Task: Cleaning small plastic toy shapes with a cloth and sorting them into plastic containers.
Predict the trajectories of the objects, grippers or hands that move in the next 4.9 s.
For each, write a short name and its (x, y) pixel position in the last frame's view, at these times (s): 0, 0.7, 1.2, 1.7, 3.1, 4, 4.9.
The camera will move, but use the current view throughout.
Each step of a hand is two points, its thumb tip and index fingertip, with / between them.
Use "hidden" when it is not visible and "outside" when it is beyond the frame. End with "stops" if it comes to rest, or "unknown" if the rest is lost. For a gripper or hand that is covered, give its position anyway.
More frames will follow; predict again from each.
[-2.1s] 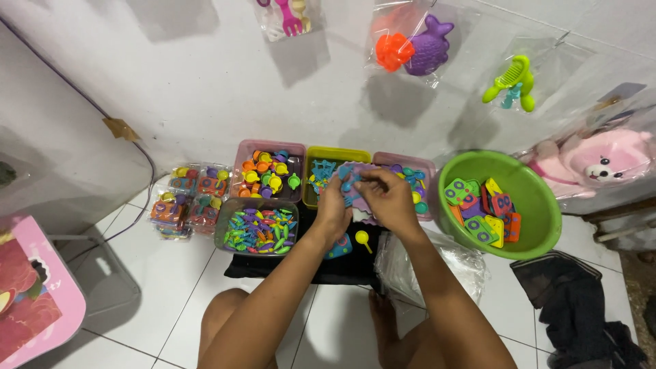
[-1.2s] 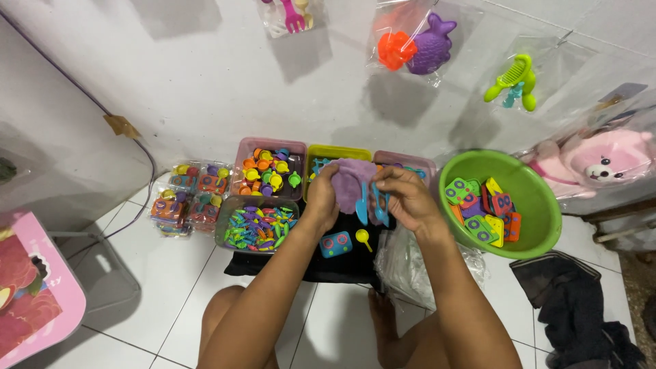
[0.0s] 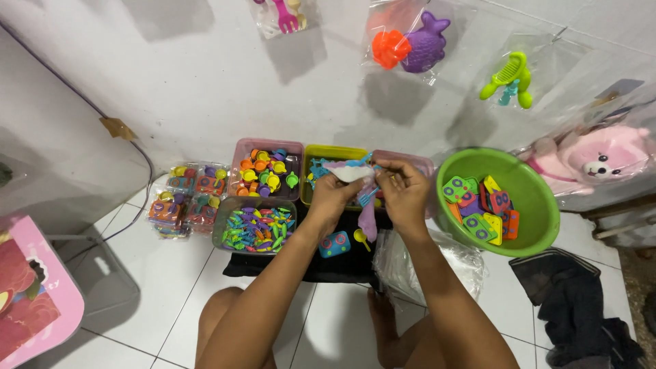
purple and white cloth: (357, 180) (357, 178) (353, 177) (352, 176) (347, 171) (355, 184) (341, 175)
blue toy cutlery set: (367, 180) (365, 176) (359, 178) (359, 176) (372, 161) (360, 178) (359, 169)
left hand: (366, 182)/(362, 174) (356, 181)/(358, 173) (346, 178)/(352, 178) (349, 177)/(353, 170) (326, 162)/(341, 162) (352, 181)/(355, 179) (350, 174)/(346, 180)
right hand: (377, 171)/(380, 161) (380, 172)/(385, 165) (370, 177)/(375, 167) (374, 177)/(375, 169) (386, 168)/(393, 156) (371, 180)/(377, 168) (357, 180)/(362, 169)

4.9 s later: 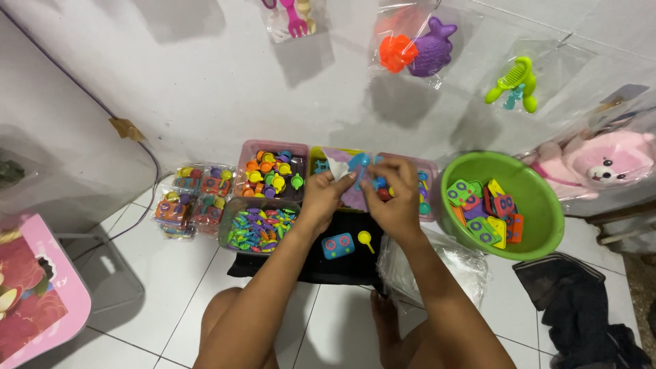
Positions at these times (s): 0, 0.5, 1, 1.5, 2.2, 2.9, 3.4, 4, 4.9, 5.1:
purple and white cloth: (345, 176) (341, 188) (292, 152) (257, 148) (247, 150) (254, 149) (254, 158) (348, 174) (354, 192) (350, 187)
blue toy cutlery set: (364, 170) (382, 184) (338, 211) (329, 227) stops
small purple toy pan: hidden hidden hidden hidden hidden hidden (317, 152) (383, 162) (370, 190) hidden
left hand: (354, 175)/(351, 181) (337, 172)/(335, 175) (260, 155)/(276, 143) (237, 152)/(250, 142) (237, 159)/(250, 152) (250, 160)/(261, 155) (261, 156)/(269, 151) (335, 152)/(341, 148) (346, 160)/(349, 176) (344, 155)/(347, 171)
right hand: (362, 181)/(367, 171) (397, 166)/(402, 163) (336, 211)/(335, 210) (301, 197)/(301, 195) (278, 177)/(278, 173) (282, 169)/(281, 164) (321, 162)/(321, 157) (380, 163)/(398, 142) (346, 199)/(357, 195) (347, 195)/(352, 192)

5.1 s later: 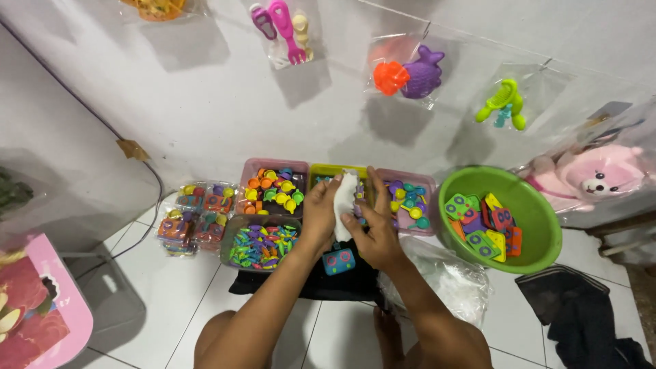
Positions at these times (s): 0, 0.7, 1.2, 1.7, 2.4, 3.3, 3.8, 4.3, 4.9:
purple and white cloth: (345, 206) (347, 209) (353, 220) (349, 212) (356, 218) (348, 189) (353, 183) (350, 198) (360, 203)
left hand: (339, 175)/(342, 191) (337, 182)/(346, 187) (353, 197)/(355, 183) (343, 185)/(346, 184) (350, 187)/(349, 196) (335, 175)/(334, 179) (345, 183)/(342, 171) (345, 184)/(344, 181) (337, 179)/(344, 177)
right hand: (342, 214)/(347, 212) (355, 220)/(347, 203) (354, 213)/(357, 205) (380, 202)/(371, 194) (365, 203)/(366, 187) (360, 236)/(365, 223) (367, 331)/(370, 322) (373, 303)/(376, 304) (413, 191)/(417, 187)

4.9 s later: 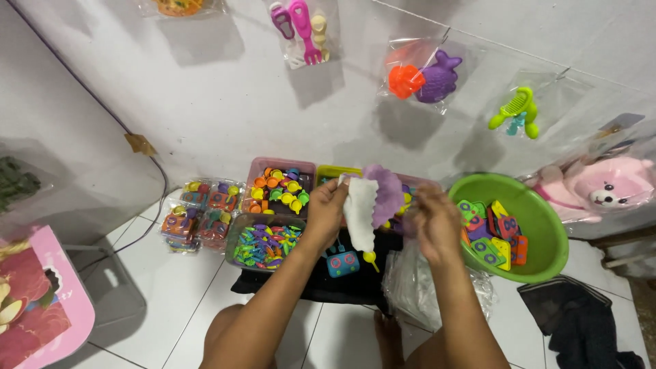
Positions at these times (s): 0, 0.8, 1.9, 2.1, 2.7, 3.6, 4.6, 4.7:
purple and white cloth: (369, 205) (372, 209) (359, 211) (361, 213) (362, 210) (363, 211) (358, 210) (355, 212)
left hand: (347, 180)/(353, 179) (361, 188)/(363, 190) (358, 194)/(361, 193) (364, 197)/(362, 193) (359, 193)/(363, 196) (359, 193)/(364, 194) (354, 194)/(356, 194) (350, 194)/(356, 198)
right hand: (422, 195)/(426, 191) (383, 204)/(385, 188) (362, 208)/(374, 197) (373, 203)/(381, 194) (370, 208)/(381, 193) (373, 204)/(382, 191) (369, 212)/(374, 195) (359, 219)/(365, 197)

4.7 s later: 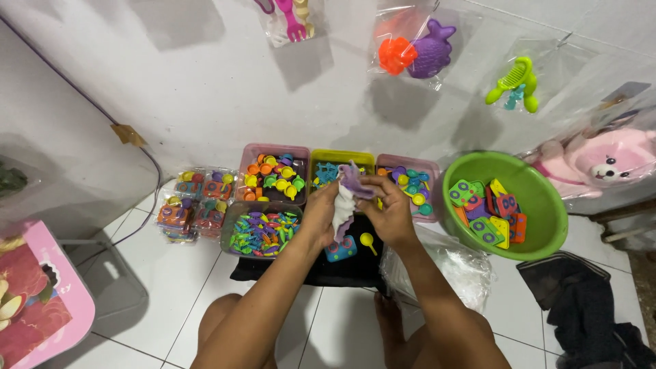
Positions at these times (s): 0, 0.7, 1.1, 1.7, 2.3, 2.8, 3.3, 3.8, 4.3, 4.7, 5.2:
purple and white cloth: (348, 197) (350, 194) (350, 194) (355, 197) (357, 194) (352, 201) (357, 203) (353, 196) (327, 177) (262, 166) (243, 157)
small purple toy pan: hidden hidden hidden hidden hidden hidden hidden hidden (369, 187) (343, 230) (346, 226)
left hand: (343, 178)/(349, 182) (344, 181)/(353, 183) (345, 177)/(353, 182) (351, 179)/(352, 186) (353, 179)/(358, 183) (350, 179)/(355, 184) (349, 179)/(351, 184) (343, 181)/(346, 171) (298, 159)/(304, 154) (216, 158)/(232, 149) (208, 157)/(225, 149)
right hand: (353, 203)/(358, 181) (360, 202)/(355, 195) (349, 203)/(355, 199) (359, 195)/(361, 196) (368, 205)/(356, 183) (351, 208)/(343, 189) (373, 186)/(368, 184) (362, 199)/(361, 184) (372, 184)/(377, 171) (340, 235)/(348, 232) (283, 237)/(280, 234)

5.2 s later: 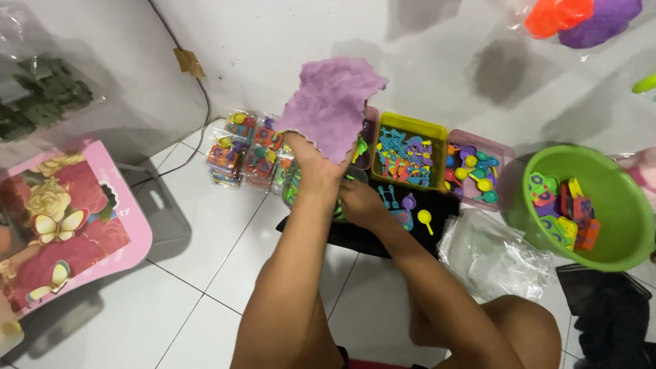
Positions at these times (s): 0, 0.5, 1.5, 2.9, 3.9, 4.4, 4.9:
purple and white cloth: (330, 106) (339, 104) (360, 116) (435, 167) (433, 163) (432, 161) (426, 160)
small green toy piece: hidden hidden (412, 160) (447, 174) (437, 176) (451, 161) (447, 162)
left hand: (293, 99)/(312, 93) (297, 98)/(320, 94) (331, 89)/(361, 94) (432, 147)/(451, 148) (424, 150)/(443, 151) (427, 145)/(444, 144) (422, 152)/(436, 150)
right hand: (340, 198)/(337, 195) (346, 198)/(349, 196) (411, 165)/(416, 156) (451, 173)/(444, 170) (441, 182)/(435, 182) (455, 165)/(455, 167) (448, 168)/(445, 169)

